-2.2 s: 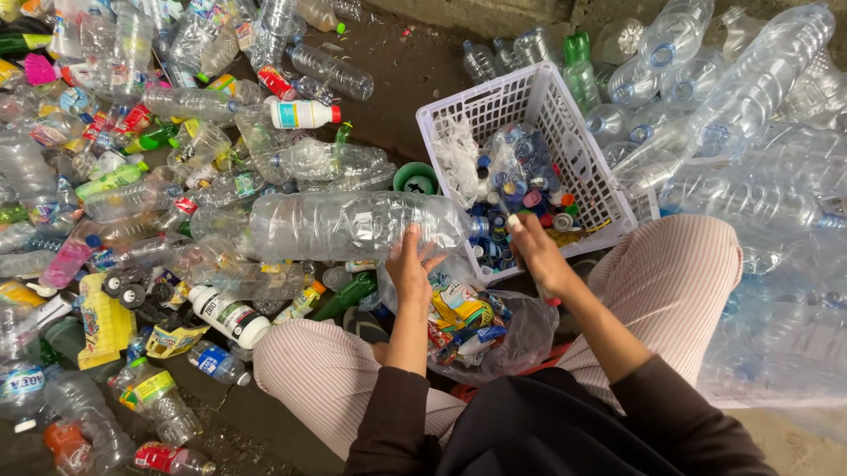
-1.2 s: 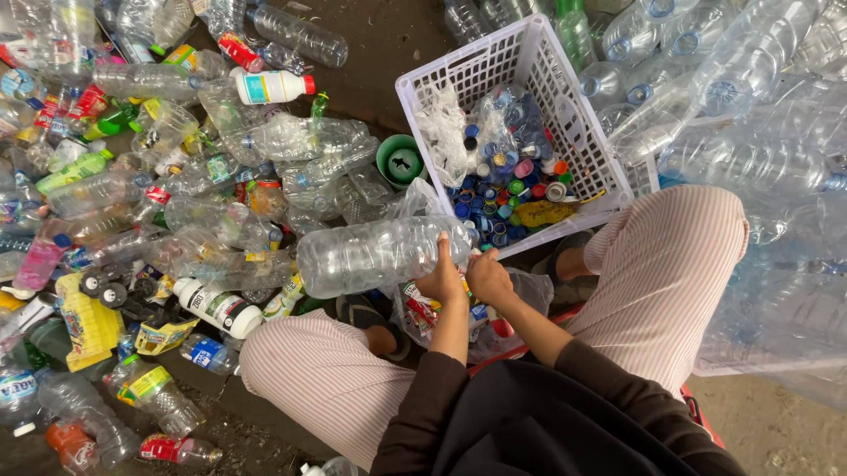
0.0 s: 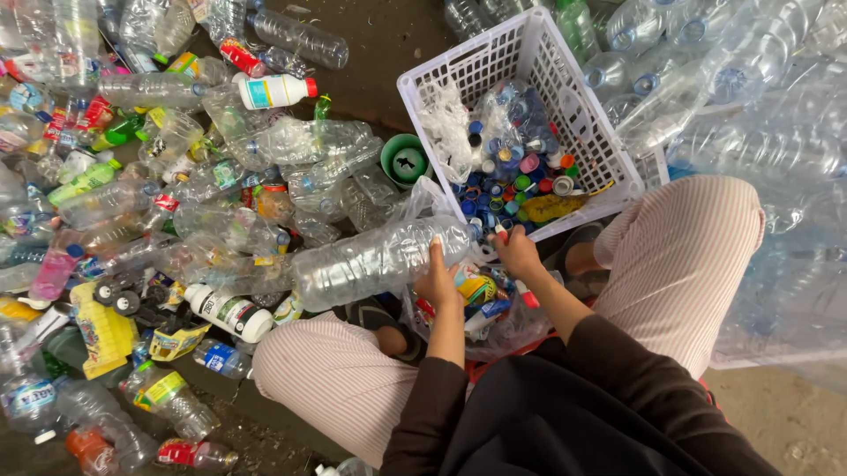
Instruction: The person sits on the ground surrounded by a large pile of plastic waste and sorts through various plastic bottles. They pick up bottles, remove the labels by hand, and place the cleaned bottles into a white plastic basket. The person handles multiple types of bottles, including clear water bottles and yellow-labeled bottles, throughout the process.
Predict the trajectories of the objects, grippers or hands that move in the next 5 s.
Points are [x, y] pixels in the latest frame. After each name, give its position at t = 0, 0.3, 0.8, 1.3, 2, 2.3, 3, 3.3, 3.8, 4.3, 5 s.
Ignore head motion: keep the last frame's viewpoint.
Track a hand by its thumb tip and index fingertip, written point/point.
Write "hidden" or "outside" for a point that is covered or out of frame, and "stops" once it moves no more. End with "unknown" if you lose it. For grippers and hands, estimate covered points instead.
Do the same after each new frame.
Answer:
large clear plastic bottle: [381, 260] [386, 233] [381, 213] [409, 211] [420, 201] [425, 201] [425, 228] [425, 229] [409, 232] [409, 237] [428, 236]
utility knife with red and white ends: [513, 264] [507, 224] [526, 229] [506, 242] [490, 241] [486, 231] [475, 237] [468, 236] [462, 231] [457, 235] [476, 245]
left hand: [439, 234]/[431, 251] [447, 230]/[426, 246] [441, 225]/[420, 233] [480, 248]/[455, 232] [458, 216]/[407, 200] [448, 214]/[388, 191] [443, 214]/[398, 189] [449, 220]/[399, 195] [435, 231]/[387, 216] [434, 236]/[390, 224] [430, 214]/[378, 203]
right hand: [493, 237]/[512, 239] [490, 242]/[494, 220] [501, 232]/[504, 221] [465, 257]/[467, 205] [473, 262]/[466, 211] [473, 234]/[477, 221] [475, 251]/[484, 238] [466, 245]/[472, 238] [466, 254]/[461, 241] [466, 250]/[465, 242] [478, 257]/[485, 247]

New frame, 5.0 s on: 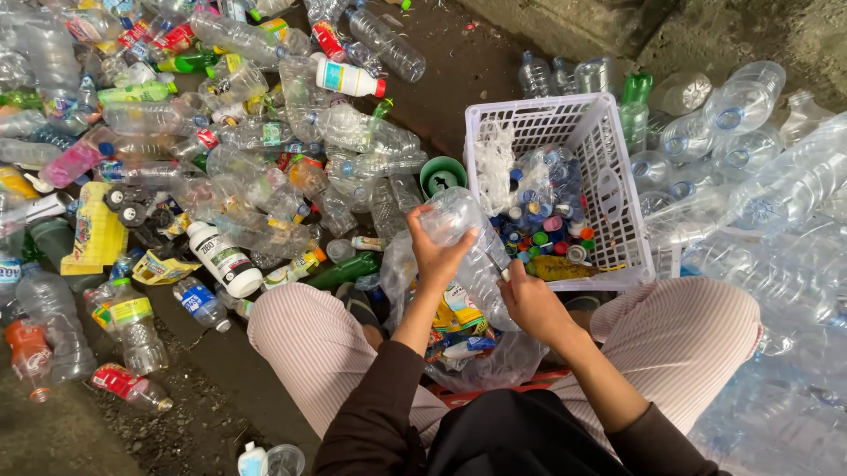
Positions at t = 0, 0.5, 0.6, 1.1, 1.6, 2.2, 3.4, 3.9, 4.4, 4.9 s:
large clear plastic bottle: [468, 251] [473, 260] [475, 257] [439, 191] [421, 196] [443, 163] [508, 221] [450, 223] [477, 228] [488, 214]
utility knife with red and white ends: [506, 275] [501, 273] [501, 273] [505, 263] [507, 273] [521, 277] [601, 219] [592, 225] [526, 270] [536, 257]
left hand: [478, 231]/[432, 207] [489, 243]/[444, 225] [496, 246]/[448, 223] [456, 183]/[392, 155] [431, 183]/[353, 164] [425, 215]/[415, 191] [463, 275]/[466, 234] [428, 264]/[421, 228] [458, 257]/[447, 228] [486, 274]/[448, 242]
right hand: [504, 286]/[513, 280] [501, 282]/[505, 277] [499, 279]/[507, 277] [505, 274]/[515, 258] [505, 282]/[510, 271] [518, 286]/[520, 277] [557, 222]/[567, 197] [555, 227]/[569, 201] [489, 257]/[500, 257] [507, 244]/[507, 238]

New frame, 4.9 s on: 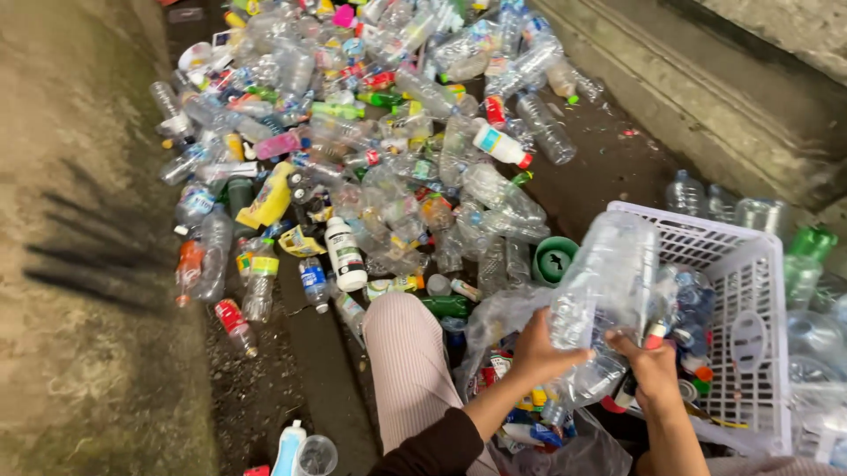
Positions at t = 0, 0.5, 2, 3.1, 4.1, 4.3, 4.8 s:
large clear plastic bottle: [602, 304] [607, 310] [674, 277] [789, 238] stops
utility knife with red and white ends: [641, 364] [652, 356] [703, 405] [743, 374] [574, 359] [573, 356] [582, 372]
left hand: [588, 356]/[556, 314] [567, 358]/[561, 350] [484, 315]/[482, 311] [480, 321]/[476, 320] [493, 340]/[483, 343] [469, 333]/[465, 339] [402, 312]/[392, 311]
right hand: [613, 339]/[614, 334] [624, 344]/[622, 337] [700, 362]/[704, 376] [755, 340]/[763, 356] [577, 361]/[591, 356] [579, 363]/[590, 356] [581, 374]/[597, 369]

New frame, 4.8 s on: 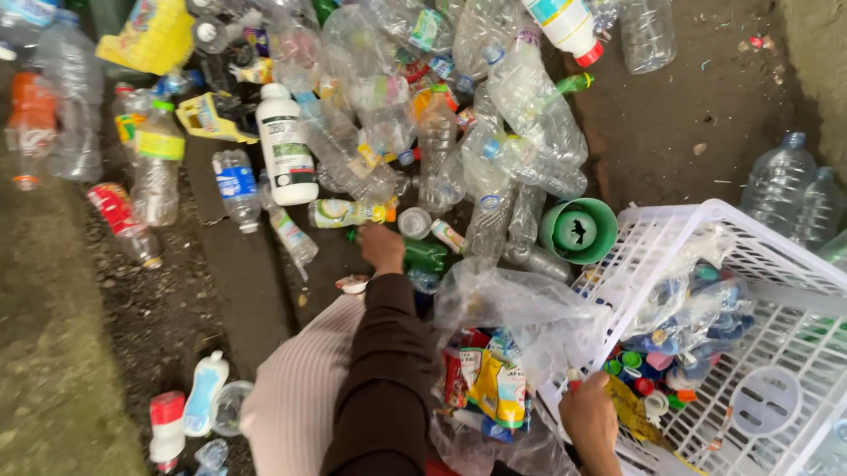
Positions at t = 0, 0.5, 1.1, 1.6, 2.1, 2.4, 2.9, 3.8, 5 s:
utility knife with red and white ends: [576, 387] [575, 403] [552, 360] [616, 452] outside [632, 461] [647, 460] outside [556, 467]
yellow-labeled Floridina bottle: [348, 213] [356, 241] [460, 289] [533, 446] outside outside [568, 472] outside [509, 464]
orange bottle cap: [390, 212] [401, 232] [485, 247] [586, 414] [618, 464] [610, 441] [629, 449] outside hidden
left hand: [381, 231]/[369, 226] [369, 241]/[370, 226] [480, 301]/[446, 254] [517, 435]/[540, 393] outside/[566, 433] outside/[558, 428] [536, 459]/[564, 411] outside/[597, 427] [549, 434]/[536, 390]
right hand: [573, 391]/[595, 391] [570, 410]/[596, 405] [551, 369]/[558, 363] [590, 410]/[589, 420] [618, 451]/[615, 468] [607, 428]/[605, 447] [617, 428]/[612, 451] outside/[647, 450] [576, 424]/[565, 421]

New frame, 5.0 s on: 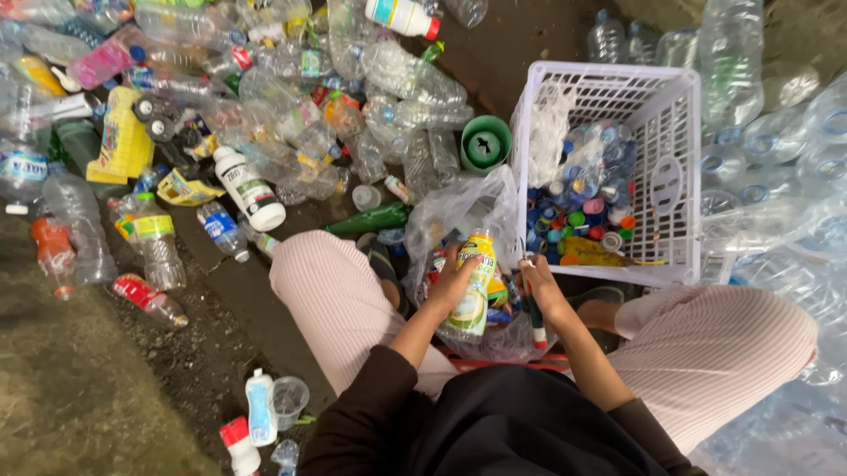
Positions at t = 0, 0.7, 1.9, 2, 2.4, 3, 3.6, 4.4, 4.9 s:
utility knife with red and white ends: [533, 297] [517, 272] [510, 274] [510, 273] [535, 269] [558, 275] [557, 273] [532, 285] [530, 282]
yellow-labeled Floridina bottle: [471, 284] [475, 281] [480, 282] [483, 281] stops
left hand: [491, 254]/[478, 242] [504, 271]/[477, 244] [501, 275]/[474, 248] [505, 278]/[479, 249] [509, 278]/[482, 243] [523, 289]/[501, 241] [516, 285]/[501, 250] [486, 237]/[493, 229] [487, 237]/[495, 233]
right hand: [526, 257]/[522, 264] [512, 269]/[512, 264] [500, 272]/[517, 272] [504, 269]/[518, 269] [531, 265]/[530, 268] [539, 269]/[540, 264] [544, 269]/[544, 268] [530, 269]/[522, 277] [530, 267]/[523, 280]

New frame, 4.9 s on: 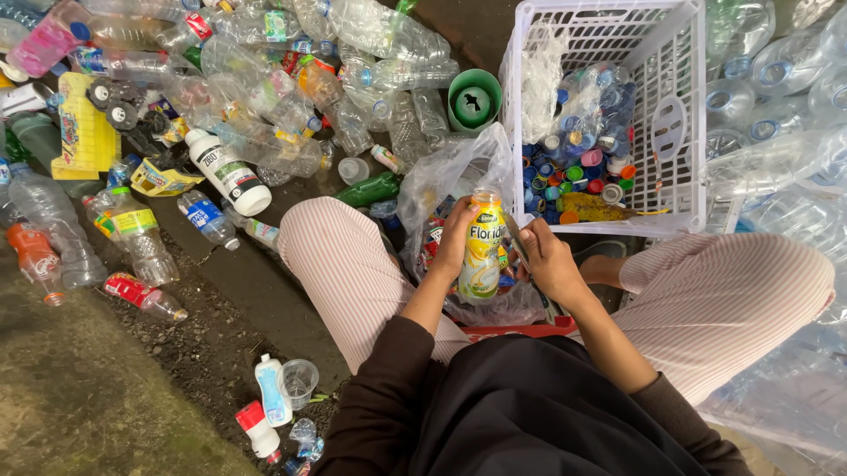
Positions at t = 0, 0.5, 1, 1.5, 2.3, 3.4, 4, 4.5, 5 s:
utility knife with red and white ends: [524, 246] [506, 245] [500, 243] [496, 245] [492, 251] [499, 261] [513, 258] [509, 246] [520, 264]
yellow-labeled Floridina bottle: [482, 246] [476, 255] [471, 254] [466, 250] [471, 244] [451, 225] [449, 220] [457, 237] [487, 219]
left hand: [477, 203]/[485, 199] [467, 201]/[483, 206] [474, 202]/[479, 211] [485, 202]/[477, 208] [456, 188]/[462, 200] [416, 167]/[427, 180] [402, 164]/[411, 174] [420, 170]/[435, 188] [505, 223]/[476, 208]
right hand: [523, 230]/[517, 245] [504, 241]/[505, 247] [503, 240]/[506, 251] [495, 244]/[499, 251] [492, 259]/[496, 255] [501, 271]/[508, 268] [512, 273]/[520, 268] [489, 259]/[493, 250] [489, 245]/[498, 239]

